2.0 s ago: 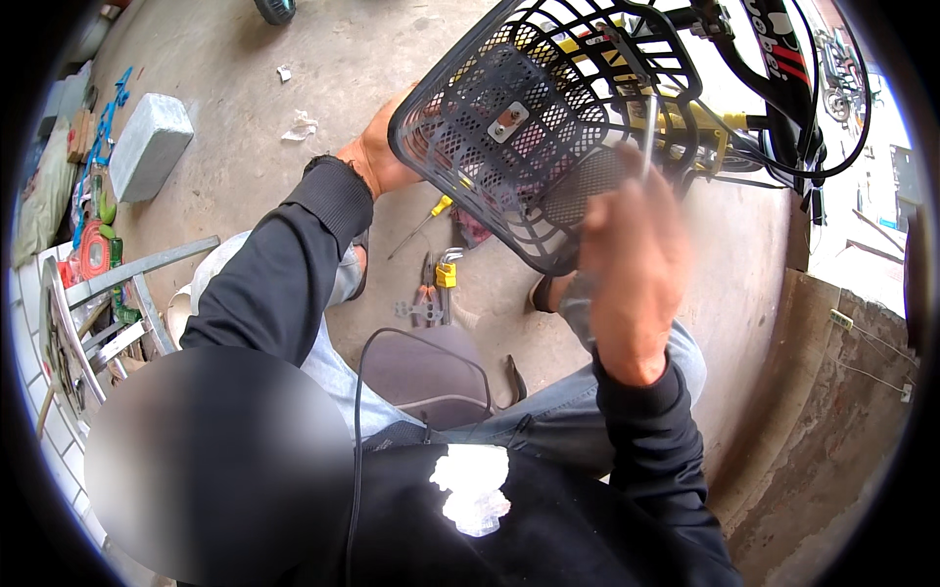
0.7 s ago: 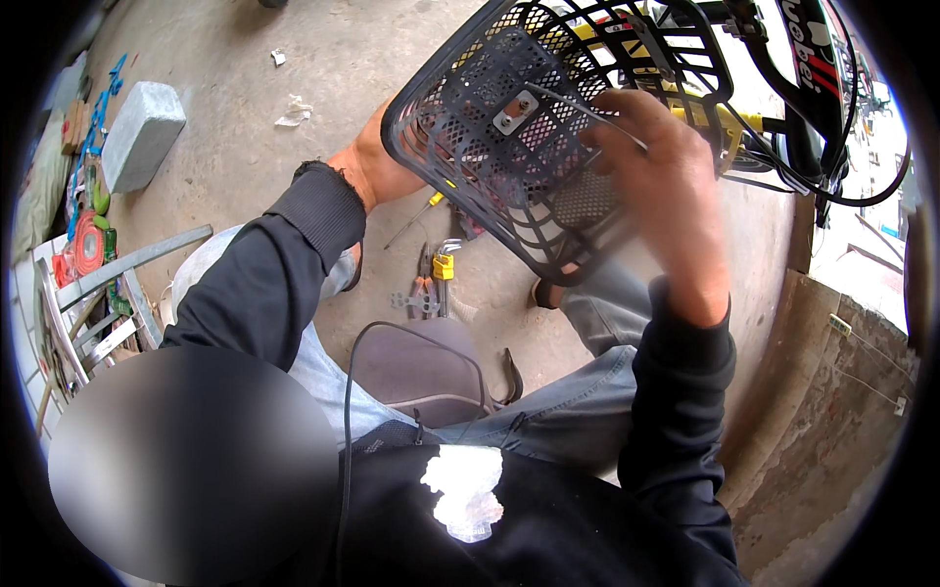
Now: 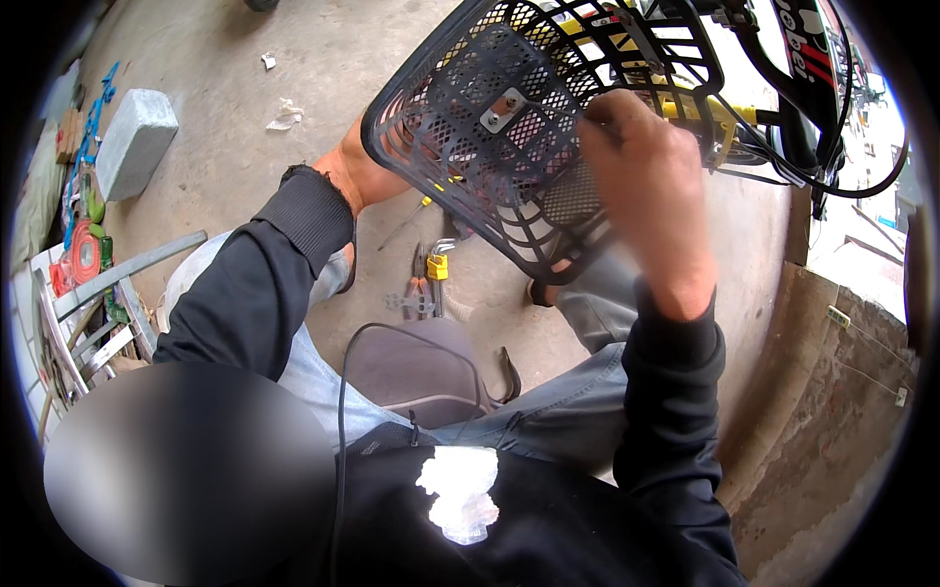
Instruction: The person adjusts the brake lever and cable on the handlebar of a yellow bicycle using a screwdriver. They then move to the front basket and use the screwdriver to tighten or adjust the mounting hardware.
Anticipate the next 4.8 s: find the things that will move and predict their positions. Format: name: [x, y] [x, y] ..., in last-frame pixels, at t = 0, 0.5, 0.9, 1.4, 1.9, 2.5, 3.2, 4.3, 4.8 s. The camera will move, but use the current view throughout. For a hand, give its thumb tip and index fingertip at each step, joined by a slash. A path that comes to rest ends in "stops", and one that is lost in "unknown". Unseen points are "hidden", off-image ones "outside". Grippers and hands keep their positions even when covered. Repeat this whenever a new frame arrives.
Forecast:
thin metal screwdriver: [573, 117] [566, 117] [560, 122] [560, 120] [561, 121] [562, 124] [553, 123] [574, 87] [714, 184]
right hand: [591, 122]/[601, 124] [580, 124]/[593, 132] [573, 129]/[582, 136] [580, 129]/[591, 136] [579, 132]/[588, 139] [588, 141]/[586, 135] [574, 135]/[577, 138] [597, 99]/[598, 91] [720, 224]/[718, 210]

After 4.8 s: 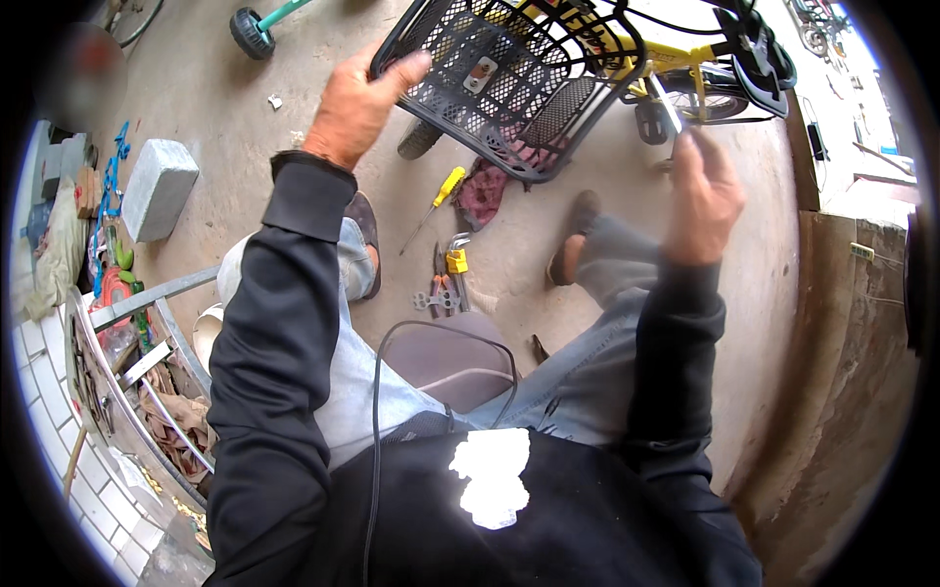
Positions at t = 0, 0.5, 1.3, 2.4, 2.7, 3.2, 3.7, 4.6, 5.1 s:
yellow bicycle with black basket: [502, 76] [499, 82] [463, 169] [466, 177] [463, 188] stops
thin metal screwdriver: [667, 106] [633, 192] [565, 254] [500, 280] [479, 278] [423, 302] [385, 317] [168, 299] [211, 280]
left hand: [414, 57]/[422, 48] [398, 108]/[393, 96] [381, 210]/[368, 169] [388, 227]/[368, 166] [380, 251]/[334, 175] [395, 320]/[399, 305] [387, 307]/[410, 306] [188, 300]/[217, 297] [226, 277]/[235, 276]
right hand: [683, 137]/[680, 129] [646, 209]/[642, 202] [569, 253]/[566, 249] [508, 288]/[508, 288] [498, 287]/[496, 295] [456, 303]/[447, 303] [421, 336]/[408, 331] [434, 315]/[432, 315] [445, 307]/[442, 307]

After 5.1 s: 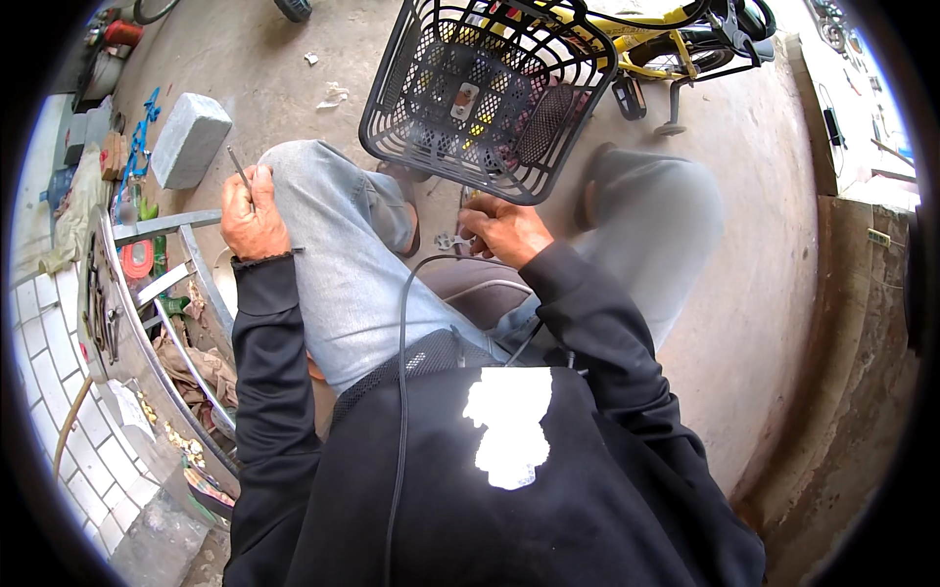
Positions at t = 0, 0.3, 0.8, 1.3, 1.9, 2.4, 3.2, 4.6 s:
thin metal screwdriver: [242, 173] [265, 142] [307, 127] [349, 116] [349, 115] [349, 113] stops
left hand: [258, 169]/[266, 174] [284, 139]/[305, 137] [386, 126]/[369, 115] [375, 121]/[366, 113] [376, 120]/[369, 118] [375, 120]/[368, 118] [376, 118]/[370, 116] [378, 111]/[373, 110]
right hand: [464, 215]/[462, 220] [479, 214]/[479, 222] [479, 212]/[478, 218] [476, 214]/[478, 211] [479, 212]/[482, 216] [477, 215]/[479, 216] [480, 214]/[481, 212] [487, 210]/[488, 207]

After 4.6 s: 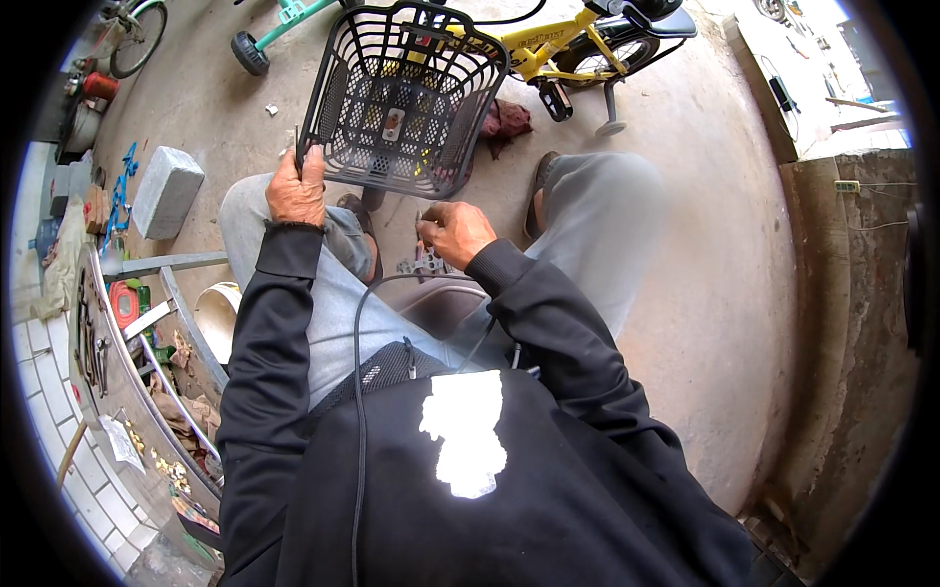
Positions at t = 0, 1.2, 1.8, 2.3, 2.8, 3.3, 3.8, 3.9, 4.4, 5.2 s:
thin metal screwdriver: [297, 147] [296, 147] [297, 147] [296, 147] [297, 149] [281, 157] [262, 170] [260, 172] [189, 159] [203, 197]
left hand: [317, 147]/[315, 147] [317, 148]/[316, 148] [316, 148]/[316, 149] [317, 147]/[316, 147] [316, 148]/[317, 150] [328, 152]/[322, 152] [272, 175]/[287, 165] [271, 178]/[300, 168] [208, 159]/[214, 143] [209, 198]/[206, 192]

